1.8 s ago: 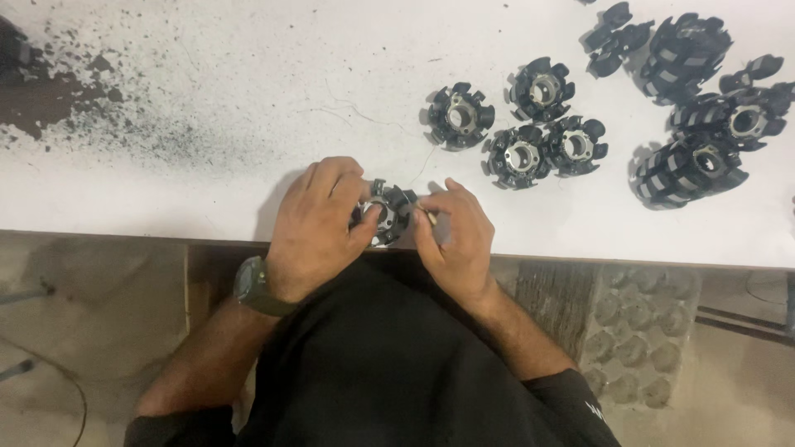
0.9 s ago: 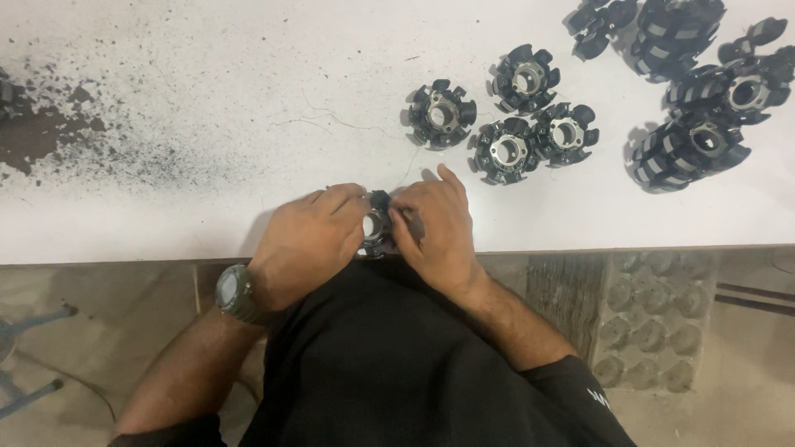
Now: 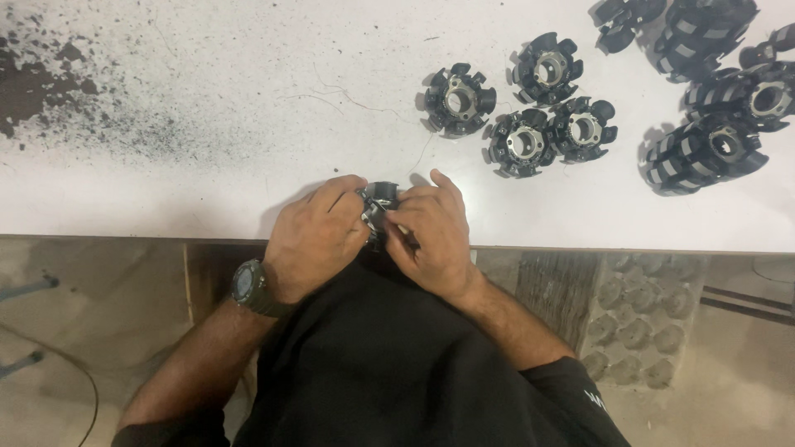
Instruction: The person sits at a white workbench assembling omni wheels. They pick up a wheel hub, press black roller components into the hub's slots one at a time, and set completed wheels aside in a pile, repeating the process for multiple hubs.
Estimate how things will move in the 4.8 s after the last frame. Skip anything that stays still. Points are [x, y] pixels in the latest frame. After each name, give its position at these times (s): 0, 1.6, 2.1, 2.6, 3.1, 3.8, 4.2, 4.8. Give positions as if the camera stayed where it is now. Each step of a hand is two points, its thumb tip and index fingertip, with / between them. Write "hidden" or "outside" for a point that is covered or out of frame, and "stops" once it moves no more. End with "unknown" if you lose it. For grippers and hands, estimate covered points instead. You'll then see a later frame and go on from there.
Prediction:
black slotted wheel hub: [376, 215] [370, 233] [378, 251] [380, 250] [398, 260] [392, 234] [493, 140] [507, 130]
small blade with taped grip: hidden [392, 246] [392, 246] [392, 246] [392, 246] [296, 183] [297, 186] [313, 185]
black slotted wheel hub: hidden hidden hidden hidden outside outside outside [181, 179]
stack of black wheel hubs: [704, 154] outside hidden hidden hidden hidden hidden hidden
stack of black wheel hubs: [745, 98] outside hidden hidden hidden hidden hidden hidden
stack of black wheel hubs: [699, 34] [699, 34] [689, 59] outside hidden hidden hidden hidden
left hand: [361, 221]/[361, 202] [386, 240]/[362, 180] [373, 271]/[358, 212] [374, 263]/[360, 211] [415, 311]/[385, 223] [307, 190]/[302, 166] outside [236, 204]/[152, 119]
right hand: [390, 224]/[394, 218] outside [681, 93]/[754, 37] outside [544, 237]/[571, 214] [393, 265]/[389, 254] [492, 181]/[498, 169] [321, 194]/[328, 179]

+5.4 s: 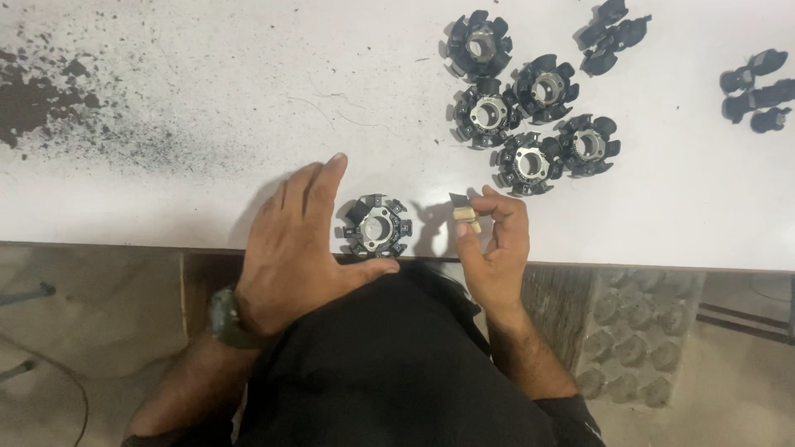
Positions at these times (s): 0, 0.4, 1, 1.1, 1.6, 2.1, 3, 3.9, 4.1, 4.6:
small blade with taped grip: [463, 210] [457, 207] [427, 239] [424, 243] [431, 240] [424, 248] [420, 241] [429, 229] [425, 232] [416, 238]
black slotted wheel hub: [376, 227] [375, 221] [390, 235] [388, 234] [393, 230] [390, 229] [390, 220] [387, 226] stops
left hand: [398, 272]/[354, 154] [400, 284]/[388, 169] [395, 250]/[388, 228] [381, 237]/[374, 229] [400, 243]/[396, 218] [389, 230]/[387, 219] [385, 222]/[382, 214] [375, 216]/[375, 200] [379, 234]/[387, 212] [379, 220]/[378, 210]
right hand: [463, 226]/[477, 205] [453, 222]/[470, 199] [420, 239]/[429, 229] [416, 237]/[425, 227] [420, 238]/[433, 224] [413, 244]/[419, 232] [410, 236]/[415, 227] [417, 223]/[424, 217] [416, 219]/[422, 209] [404, 237]/[409, 224]

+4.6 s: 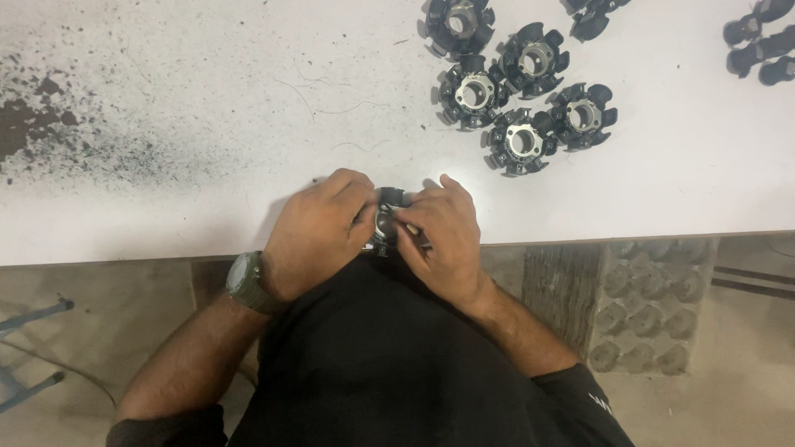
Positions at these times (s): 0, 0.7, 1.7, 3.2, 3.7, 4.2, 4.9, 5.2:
small blade with taped grip: [409, 227] [411, 234] [464, 196] [464, 196] [464, 196] [464, 196] [464, 196] [421, 213]
black slotted wheel hub: [381, 221] [380, 220] [432, 129] [629, 96] [680, 133] outside hidden hidden
left hand: [370, 211]/[368, 201] [366, 216]/[367, 198] [446, 183]/[436, 74] [624, 150]/[676, 27] [626, 160]/[655, 54] [289, 149]/[280, 78] [373, 247]/[383, 215] [447, 222]/[475, 192]
right hand: [397, 226]/[401, 214] [398, 228]/[401, 221] [486, 177]/[519, 152] [575, 184]/[692, 133] [633, 151]/[711, 130] outside [729, 117]/[744, 119] [711, 122]/[728, 121]

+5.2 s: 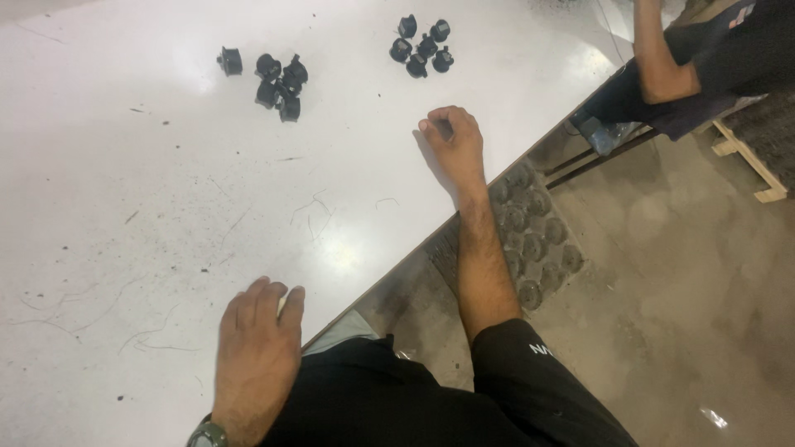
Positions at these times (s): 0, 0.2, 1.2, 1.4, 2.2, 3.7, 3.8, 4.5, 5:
small blade with taped grip: [248, 342] [234, 364] outside outside outside [154, 346] stops
bunch of small black rollers: [421, 46] [421, 46] [421, 46] [421, 46] [421, 46] [421, 46] [421, 46] [389, 21] [292, 44]
left hand: [291, 322]/[295, 282] [289, 322]/[274, 282] outside outside outside [297, 360]/[191, 287] [332, 413]/[290, 318] [210, 348]/[198, 315] [252, 391]/[181, 350]
right hand: [420, 120]/[429, 112] [420, 118]/[429, 112] [281, 210]/[293, 148] [132, 285]/[129, 196] outside [270, 306]/[153, 262] [283, 245]/[189, 191] [354, 11]/outside [224, 40]/outside

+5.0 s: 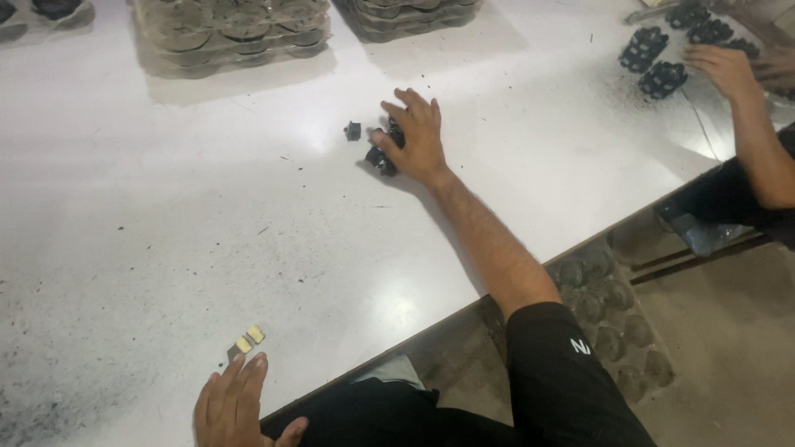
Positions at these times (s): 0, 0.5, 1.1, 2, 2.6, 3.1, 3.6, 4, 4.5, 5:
small blade with taped grip: [246, 343] [246, 343] [286, 326] [342, 303] [342, 322] [338, 331] [341, 339] [344, 346] [345, 349] [339, 350]
bunch of small black rollers: [384, 154] [403, 133] [404, 119] [404, 119] hidden hidden hidden hidden hidden hidden
black slotted wheel hub: hidden hidden outside [219, 382] [301, 349] [297, 348] [292, 339] [303, 352] stops
left hand: [307, 409]/[264, 353] [300, 414]/[262, 368] [273, 405]/[266, 413] [256, 405]/[214, 329] [325, 368]/[300, 327] [292, 359]/[286, 356] [305, 352]/[298, 323] [304, 361]/[293, 341] [302, 354]/[296, 341] [309, 355]/[302, 348]
right hand: [357, 123]/[368, 90] [346, 140]/[349, 119] [256, 344]/[237, 319] [345, 309]/[347, 297] [344, 330]/[349, 312] [326, 338]/[330, 320] [319, 326]/[316, 310] [333, 352]/[335, 339] [329, 352]/[325, 341] [325, 350]/[322, 342]

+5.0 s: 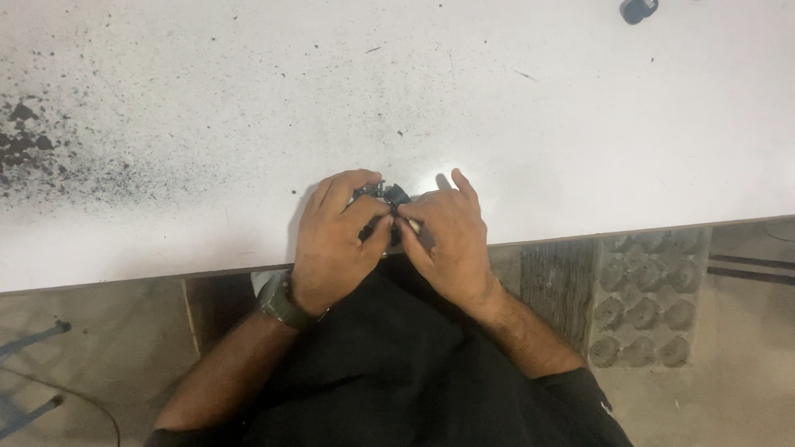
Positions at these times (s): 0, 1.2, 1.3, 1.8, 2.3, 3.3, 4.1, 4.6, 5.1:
small blade with taped grip: [411, 223] [426, 218] [419, 217] [412, 220] [405, 223] hidden [492, 168] [432, 204] [407, 207]
black slotted wheel hub: [379, 215] [376, 217] [379, 217] [381, 218] [384, 219] [385, 219] [501, 101] stops
black slotted wheel hub: hidden hidden hidden outside outside outside [103, 146] [355, 214] [359, 214]
left hand: [386, 219]/[383, 209] [356, 197]/[342, 168] [372, 211]/[363, 177] [366, 218]/[370, 202] [369, 207]/[367, 197] [367, 217]/[365, 204] [166, 177]/[10, 99] [368, 248]/[354, 176] [331, 216]/[319, 214]
right hand: [403, 220]/[405, 212] [415, 217]/[422, 206] [412, 214]/[418, 205] [408, 215]/[408, 207] [396, 223]/[400, 214] [399, 223]/[400, 213] [488, 172]/[500, 163] [431, 212]/[439, 200] [397, 206]/[403, 197]

